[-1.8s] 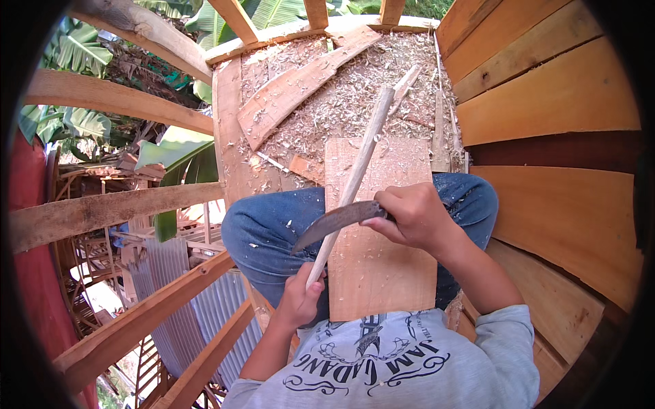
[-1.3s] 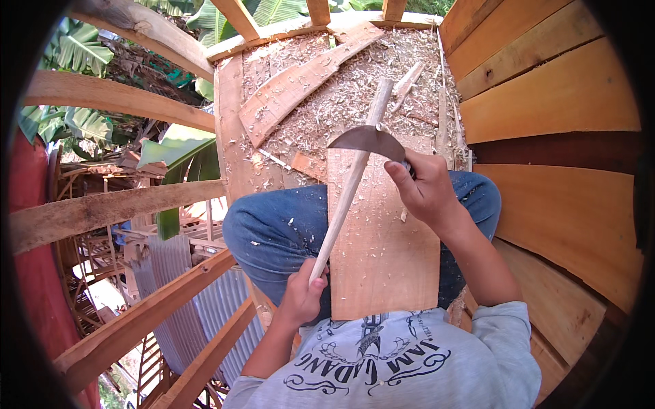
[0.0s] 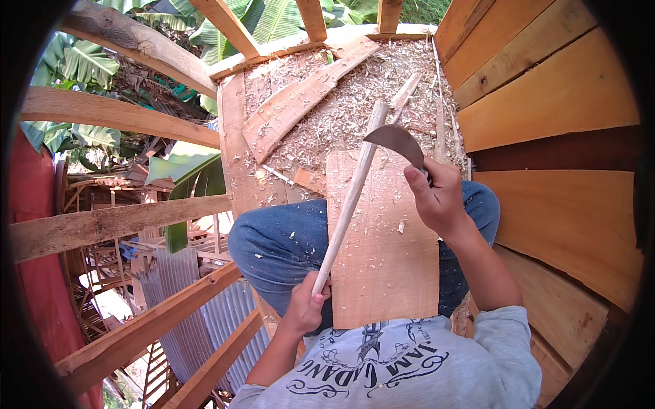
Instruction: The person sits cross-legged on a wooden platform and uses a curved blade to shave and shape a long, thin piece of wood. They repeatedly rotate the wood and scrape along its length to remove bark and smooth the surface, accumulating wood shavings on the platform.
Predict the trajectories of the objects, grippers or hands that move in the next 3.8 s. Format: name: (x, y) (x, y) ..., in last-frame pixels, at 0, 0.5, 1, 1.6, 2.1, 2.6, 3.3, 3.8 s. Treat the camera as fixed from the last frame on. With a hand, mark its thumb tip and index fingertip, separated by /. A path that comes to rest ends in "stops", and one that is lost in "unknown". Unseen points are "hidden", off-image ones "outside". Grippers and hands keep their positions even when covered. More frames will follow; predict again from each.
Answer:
long thin wooden stick with bark edge: (351, 200) (349, 198) (352, 193) (348, 197) (353, 198) (364, 203) (398, 204) (398, 200)
curved sickle-like knife: (401, 142) (374, 175) (381, 141) (376, 140) (373, 163) (403, 160) (385, 242) (388, 221)
left hand: (321, 294)/(329, 282) (324, 288)/(328, 278) (324, 287)/(329, 277) (324, 284)/(328, 276) (326, 287)/(328, 277) (336, 294)/(328, 278) (348, 294)/(333, 277) (350, 292)/(333, 277)
right hand: (398, 173)/(402, 178) (383, 201)/(410, 201) (381, 174)/(404, 176) (379, 169)/(400, 169) (390, 188)/(408, 188) (395, 209)/(422, 210) (410, 211)/(439, 208) (403, 207)/(435, 206)

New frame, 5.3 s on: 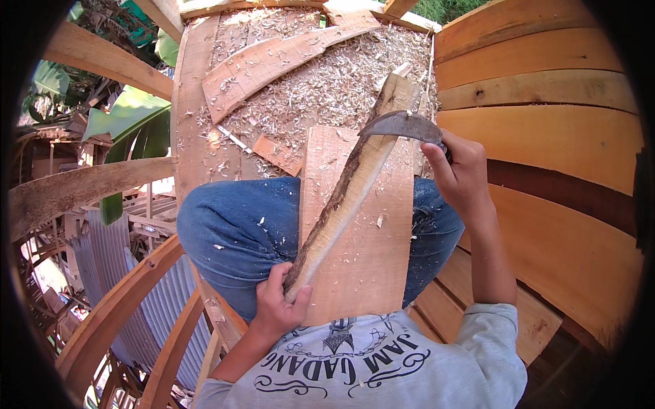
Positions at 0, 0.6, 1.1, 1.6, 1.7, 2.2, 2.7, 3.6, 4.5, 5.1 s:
long thin wooden stick with bark edge: (351, 189) (335, 197) (321, 190) (320, 186) (318, 176) (317, 166) (313, 175) (318, 169) (333, 179) (333, 189)
curved sickle-like knife: (409, 126) (369, 172) (352, 160) (359, 148) (339, 182) (335, 175) (353, 130) (431, 113) (384, 173) (382, 165)
left hand: (309, 288)/(295, 271) (300, 289)/(289, 270) (296, 287)/(285, 268) (296, 286)/(285, 267) (297, 284)/(286, 267) (296, 282)/(284, 264) (295, 283)/(283, 264) (293, 276)/(288, 264) (294, 283)/(296, 275) (299, 288)/(296, 271)
right hand: (403, 163)/(423, 170) (389, 182)/(408, 184) (385, 170)/(401, 175) (358, 211)/(386, 198) (365, 196)/(390, 189) (364, 192)/(384, 183) (370, 171)/(391, 170) (415, 133)/(410, 143) (390, 184)/(403, 189) (382, 182)/(422, 179)

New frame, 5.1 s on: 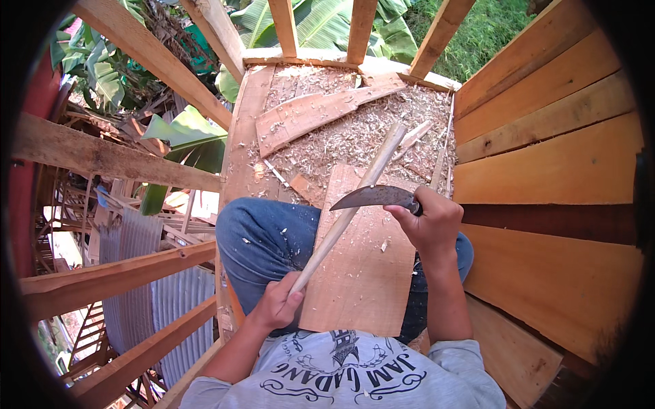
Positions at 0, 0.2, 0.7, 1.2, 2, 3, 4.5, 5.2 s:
long thin wooden stick with bark edge: (346, 216) (351, 214) (347, 223) (362, 228) (321, 205) (331, 211) (360, 227) (354, 228)
curved sickle-like knife: (383, 195) (394, 185) (381, 206) (498, 140) (431, 187) (434, 187) (424, 193) (507, 179)
left hand: (303, 291)/(305, 282) (303, 295)/(307, 283) (302, 296)/(305, 283) (302, 300)/(304, 287) (293, 292)/(295, 286) (298, 301)/(298, 290) (303, 306)/(306, 288) (302, 306)/(304, 289)
right hand: (380, 208)/(418, 210) (410, 187)/(438, 199) (380, 221)/(413, 227) (479, 156)/(478, 187) (436, 200)/(448, 210) (439, 199)/(449, 209) (408, 219)/(425, 228) (495, 188)/(469, 213)

